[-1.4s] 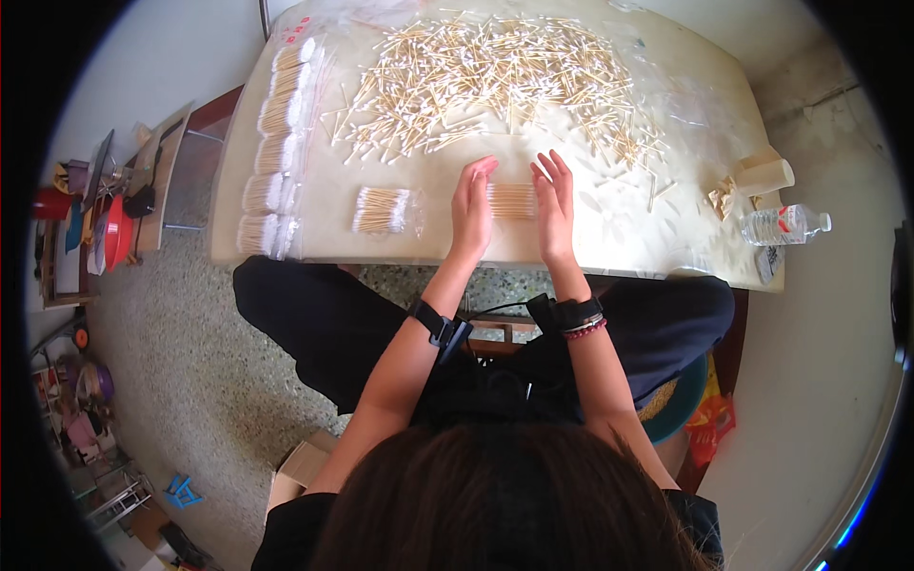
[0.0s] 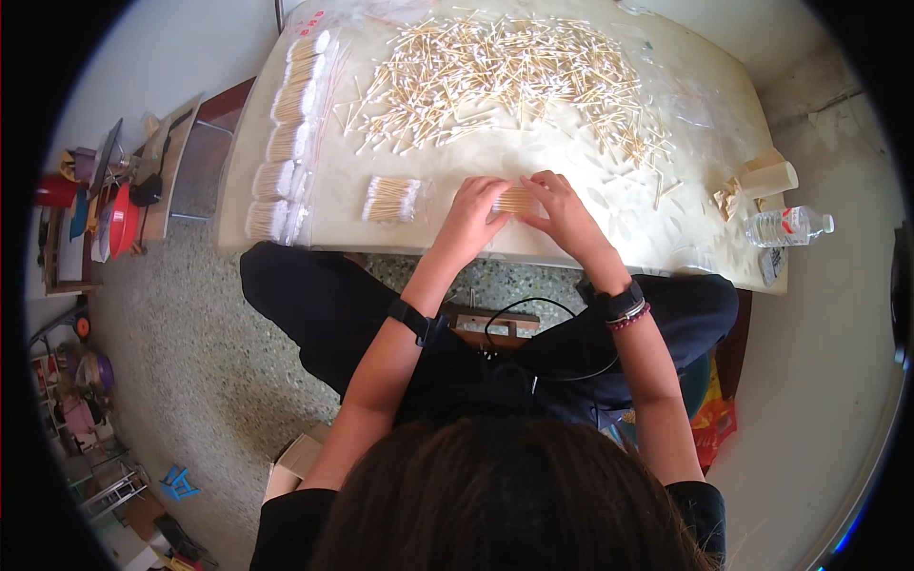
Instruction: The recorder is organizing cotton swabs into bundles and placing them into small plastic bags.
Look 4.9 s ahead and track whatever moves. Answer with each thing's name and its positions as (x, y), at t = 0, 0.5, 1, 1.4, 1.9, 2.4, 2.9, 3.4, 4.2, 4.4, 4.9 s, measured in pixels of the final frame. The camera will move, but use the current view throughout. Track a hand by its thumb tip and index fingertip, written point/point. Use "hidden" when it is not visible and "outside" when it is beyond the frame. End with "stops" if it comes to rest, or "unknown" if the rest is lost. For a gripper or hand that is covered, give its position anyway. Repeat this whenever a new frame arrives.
bundle of cotton swabs: (514, 200) (514, 203) (517, 206) (514, 204) (517, 202) (516, 204) (516, 202) (514, 203) (522, 229) (523, 231) (534, 238)
left hand: (507, 214)/(511, 181) (508, 218)/(512, 195) stops
right hand: (526, 215)/(523, 182) (528, 217)/(525, 198) (528, 215)/(524, 204) (525, 212)/(528, 204) (527, 210)/(527, 202) (532, 213)/(531, 206) (529, 208)/(528, 198) (531, 211)/(528, 208) (517, 203)/(542, 236) (512, 201)/(539, 241) (522, 210)/(548, 248)

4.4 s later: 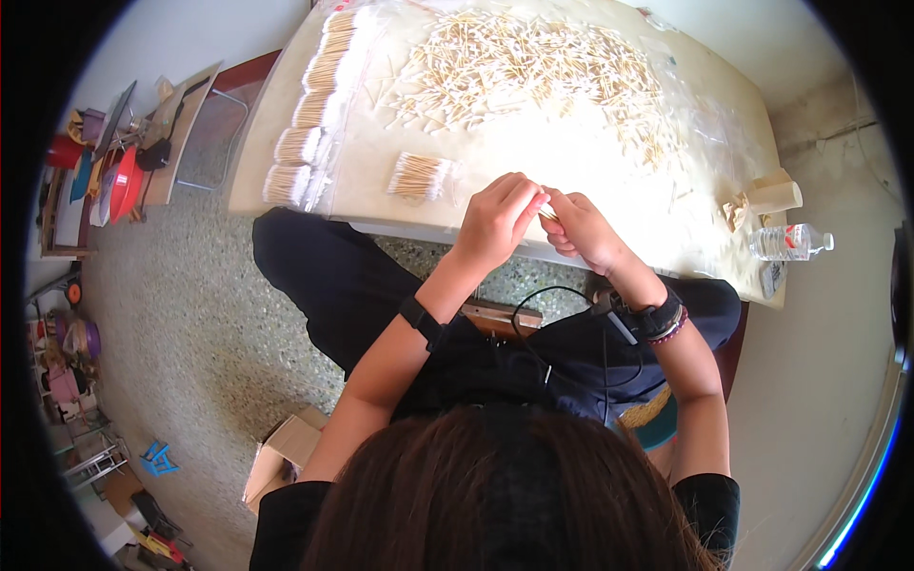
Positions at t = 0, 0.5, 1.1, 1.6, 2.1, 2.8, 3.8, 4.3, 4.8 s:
bundle of cotton swabs: (553, 217) (562, 224) (558, 210) (557, 229) (547, 231) (535, 233) hidden hidden hidden
small clear plastic bag of cotton swabs: (420, 176) (420, 176) (420, 176) (420, 176) (420, 176) (433, 180) (494, 204) stops
left hand: (543, 197)/(538, 197) (545, 218)/(549, 206) (544, 206)/(548, 195) (535, 224)/(544, 211) (574, 233)/(585, 223) (468, 191)/(469, 156) (506, 210)/(507, 180) (496, 214)/(498, 207) (499, 212)/(502, 201)
right hand: (542, 188)/(566, 228) (551, 198)/(573, 236) (557, 184)/(556, 224) (546, 206)/(564, 242) (529, 245)/(539, 263) (532, 219)/(547, 251) (547, 199)/(544, 185) (546, 200)/(544, 177) (544, 199)/(543, 176)

